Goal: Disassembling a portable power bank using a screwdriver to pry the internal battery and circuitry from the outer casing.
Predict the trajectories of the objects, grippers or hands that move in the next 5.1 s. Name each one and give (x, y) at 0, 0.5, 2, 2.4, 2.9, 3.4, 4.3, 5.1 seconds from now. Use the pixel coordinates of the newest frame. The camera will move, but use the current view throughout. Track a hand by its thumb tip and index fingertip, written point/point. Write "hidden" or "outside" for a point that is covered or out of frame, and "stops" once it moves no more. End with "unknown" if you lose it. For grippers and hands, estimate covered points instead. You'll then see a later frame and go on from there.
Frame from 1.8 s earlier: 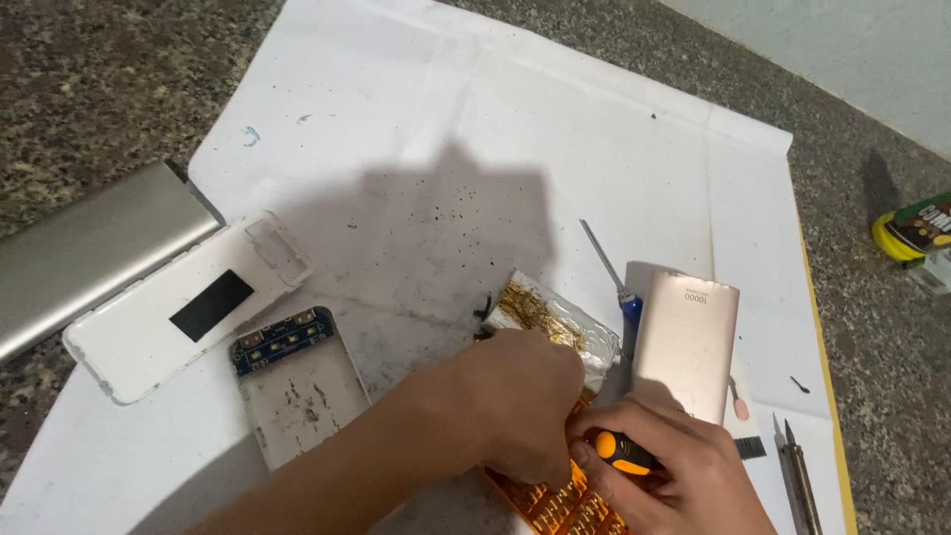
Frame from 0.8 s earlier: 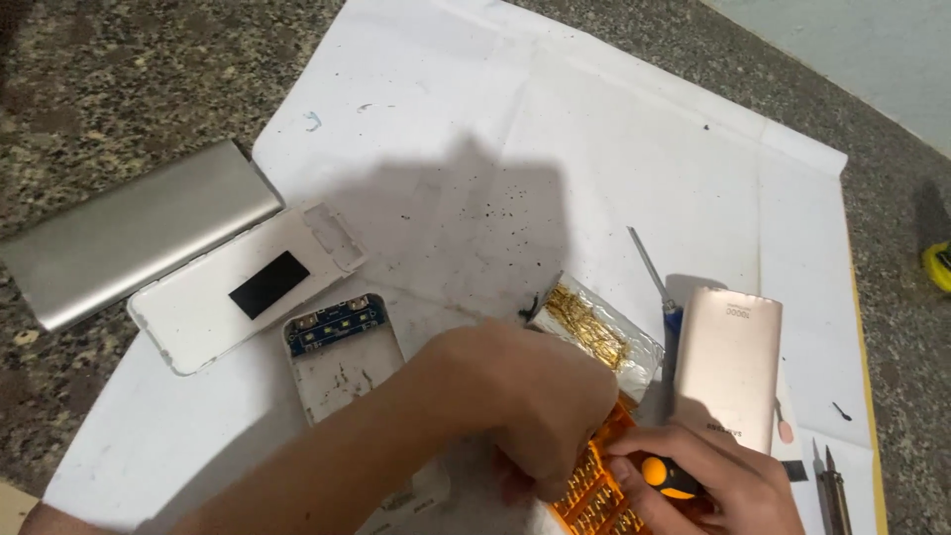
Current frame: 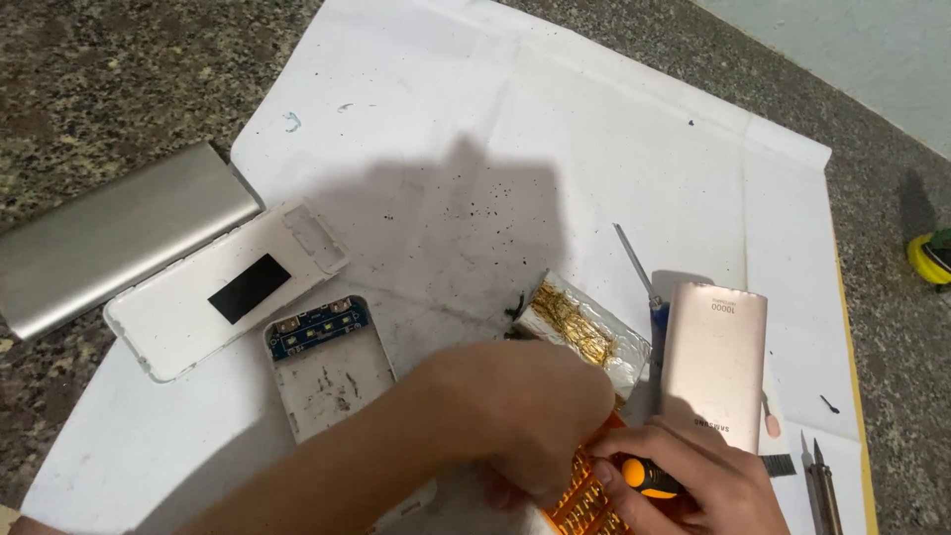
orange and black screwdriver: (649, 477) (618, 503) (601, 491) (601, 490) (723, 469) (664, 480) (649, 530) (634, 500)
orange screwdriver bit case: (585, 490) (578, 466) (576, 467) (579, 469) (615, 484) (609, 488) (586, 479) (573, 476)
left hand: (513, 477)/(536, 487) (527, 477)/(533, 432) (512, 492)/(506, 467) (511, 496)/(525, 452) (536, 493)/(541, 476) (554, 478)/(550, 473) (534, 442)/(548, 427) (523, 428)/(529, 432)
right hand: (597, 465)/(594, 456) (571, 478)/(557, 470) (573, 476)/(579, 470) (564, 479)/(571, 471) (653, 448)/(661, 461) (644, 484)/(627, 457) outside (592, 492)/(590, 499)

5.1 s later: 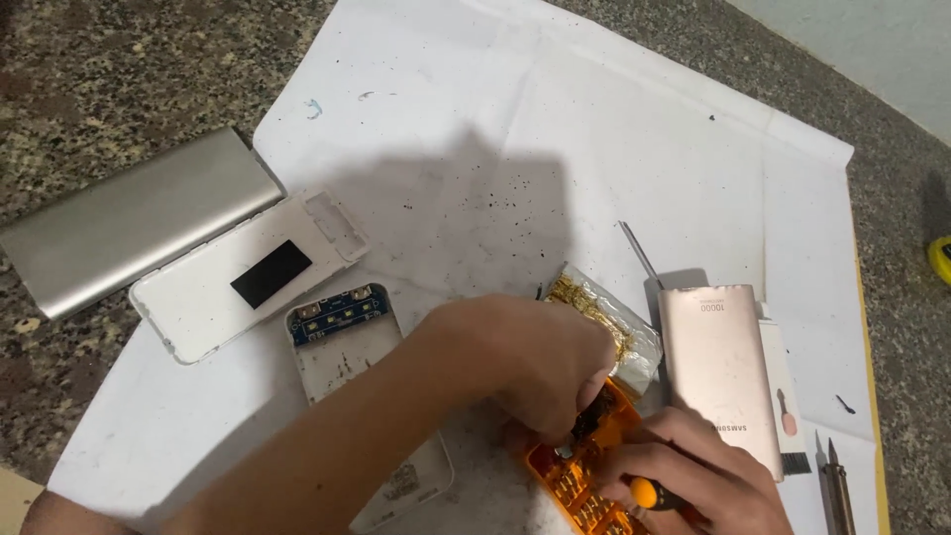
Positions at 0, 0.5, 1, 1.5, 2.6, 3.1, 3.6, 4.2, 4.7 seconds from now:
orange and black screwdriver: (655, 495) (635, 503) (744, 466) outside outside (700, 534) (661, 521) (640, 514) (669, 507)
orange screwdriver bit case: (594, 470) (589, 468) (625, 489) (631, 490) (621, 483) (611, 479) stops
left hand: (544, 420)/(551, 425) (546, 415)/(556, 408) (591, 493)/(566, 425) (574, 462)/(556, 439) (582, 434)/(551, 471) (570, 437)/(553, 470) (581, 467)/(552, 459) (575, 478)/(556, 443) (547, 480)/(530, 461)
right hand: (615, 485)/(610, 492) (595, 491)/(581, 482) (672, 429)/(660, 422) outside/(658, 515) outside outside/(636, 527) (604, 503)/(600, 498) (604, 512)/(599, 479) (610, 495)/(629, 516)

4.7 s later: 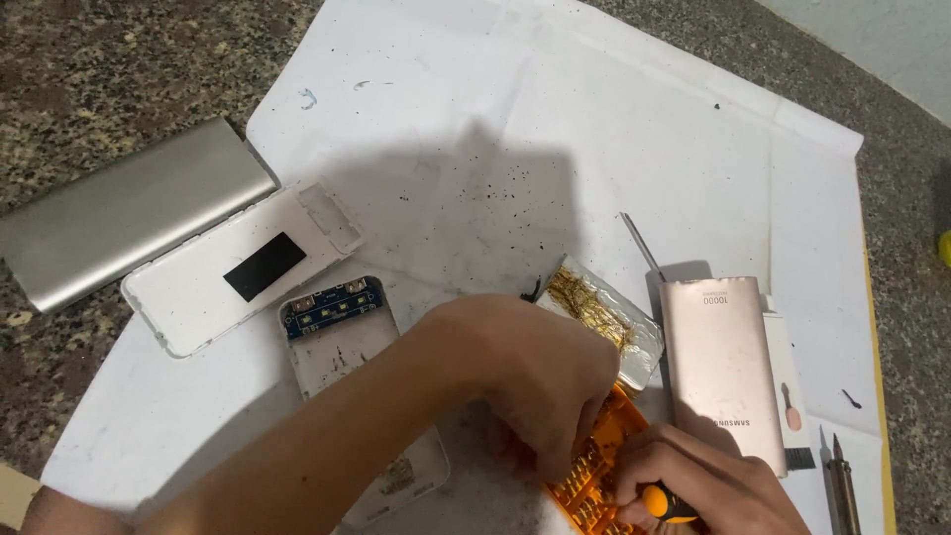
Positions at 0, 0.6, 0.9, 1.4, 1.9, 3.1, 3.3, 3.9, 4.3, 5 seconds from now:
orange and black screwdriver: (669, 504) (669, 494) (679, 489) (660, 493) (644, 487) (654, 501) (652, 498) (656, 503) (695, 488) (657, 477)
orange screwdriver bit case: (602, 474) (590, 473) (594, 476) (584, 463) stops
left hand: (543, 476)/(526, 457) (561, 464)/(531, 454) (555, 482)/(567, 452) (551, 455)/(552, 398) (534, 424)/(530, 410) (539, 419)/(530, 410) (539, 424)/(533, 416) (541, 422)/(529, 414) (541, 426)/(533, 416) (538, 419)/(527, 406)
right hand: (608, 491)/(628, 512) (617, 463)/(596, 457) (621, 464)/(614, 455) (630, 459)/(591, 446) (607, 466)/(586, 446) (618, 489)/(590, 471) (619, 486)/(599, 462) (606, 485)/(596, 475) (656, 459)/(629, 454) (619, 446)/(599, 469)

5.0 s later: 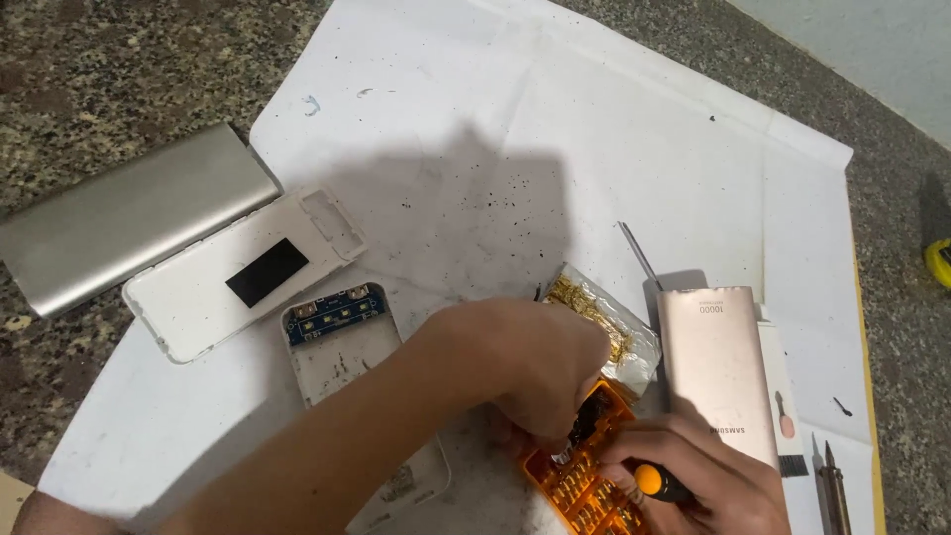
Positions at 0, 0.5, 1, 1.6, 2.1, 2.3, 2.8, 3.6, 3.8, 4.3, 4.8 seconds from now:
orange and black screwdriver: (661, 481) (646, 497) (641, 493) (661, 508) (618, 509) (615, 509) (663, 507) (642, 508) (632, 506) (623, 505) (694, 461)
left hand: (543, 424)/(533, 410) (545, 426)/(536, 418) (554, 430)/(545, 419) (542, 440)/(551, 410) (534, 431)/(556, 411) (538, 424)/(557, 407) (543, 429)/(554, 402) (545, 432)/(569, 393) (553, 434)/(572, 388) (541, 442)/(567, 400) (539, 428)/(571, 399)
right hand: (624, 451)/(602, 473) (624, 470)/(587, 472) (633, 459)/(588, 465) (599, 470)/(599, 473) (552, 483)/(541, 483) (553, 482)/(547, 485) (619, 460)/(593, 470) (606, 463)/(572, 466) (589, 471)/(574, 463) (588, 519)/(573, 466) (681, 479)/(668, 433)

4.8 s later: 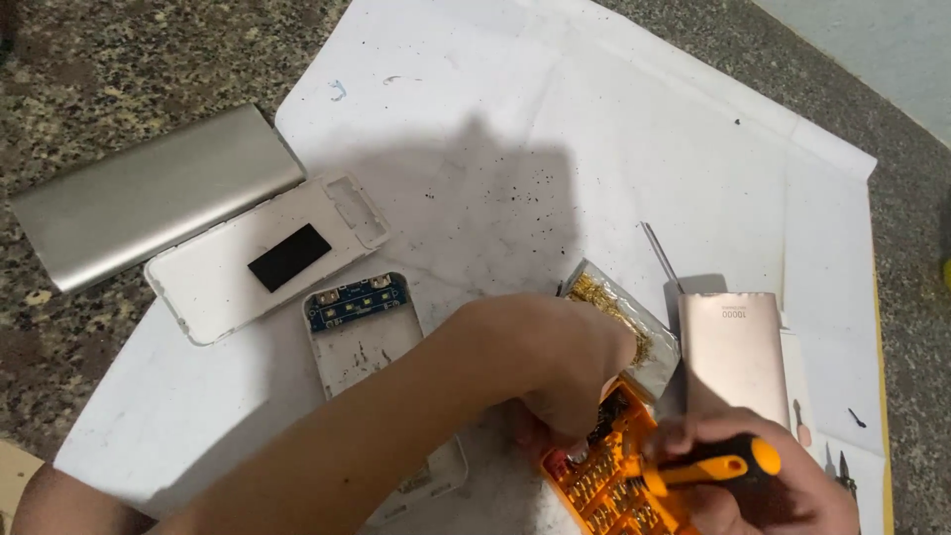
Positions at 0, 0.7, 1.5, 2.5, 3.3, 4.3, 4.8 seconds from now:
orange and black screwdriver: (710, 465) (675, 450) (681, 438) (653, 510) (669, 467) outside outside
orange screwdriver bit case: (609, 468) (606, 468) (604, 469) (612, 474) (633, 481) stops
left hand: (556, 426)/(587, 398) (558, 435)/(593, 402) (568, 415)/(584, 400) (574, 432)/(561, 429) (585, 460)/(559, 444) (584, 448)/(566, 433) (585, 448)/(571, 432)
right hand: (697, 483)/(683, 436) (669, 470)/(669, 375) (660, 461)/(649, 412) (655, 495)/(636, 487) (682, 475)/(656, 431) outside outside

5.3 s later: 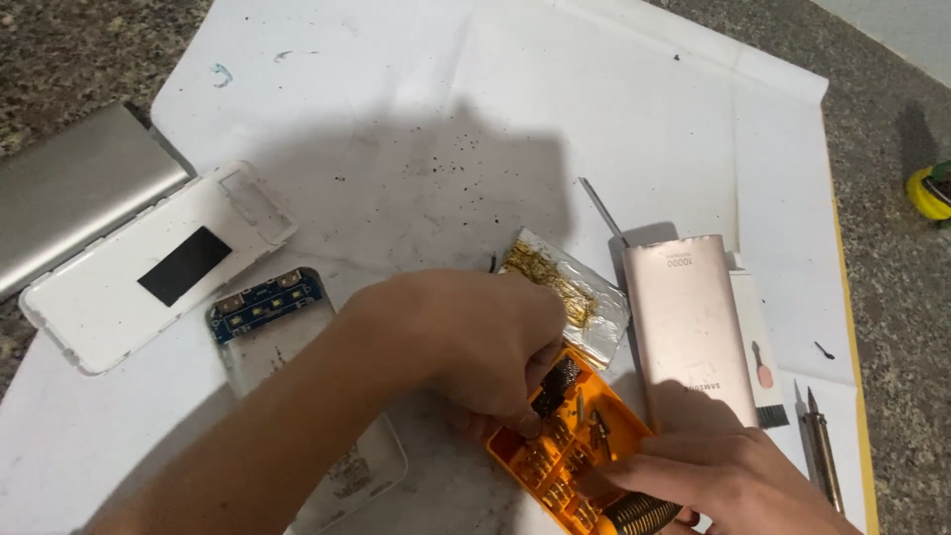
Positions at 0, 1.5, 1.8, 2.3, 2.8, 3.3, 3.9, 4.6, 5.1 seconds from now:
orange and black screwdriver: (640, 514) (618, 457) (653, 403) (622, 442) (611, 490) (606, 504) (661, 442) (643, 420) (633, 413)
orange screwdriver bit case: (575, 449) (553, 449) (564, 449) (556, 448) (561, 447) (564, 450) (571, 461) (588, 476) (590, 474)
left hand: (523, 419)/(504, 405) (528, 448)/(496, 403) (537, 450)/(539, 353) (516, 446)/(516, 380) (540, 458)/(528, 368) (538, 461)/(519, 379) (552, 459)/(535, 397) (561, 460)/(571, 343) (545, 452)/(571, 354)
right hand: outside/(606, 494) (560, 462)/(572, 442) (611, 423)/(622, 398) (605, 467)/(594, 452) (604, 522)/(585, 461) (591, 501)/(579, 466) (608, 453)/(614, 445) (598, 435)/(601, 437) (592, 429)/(601, 440)

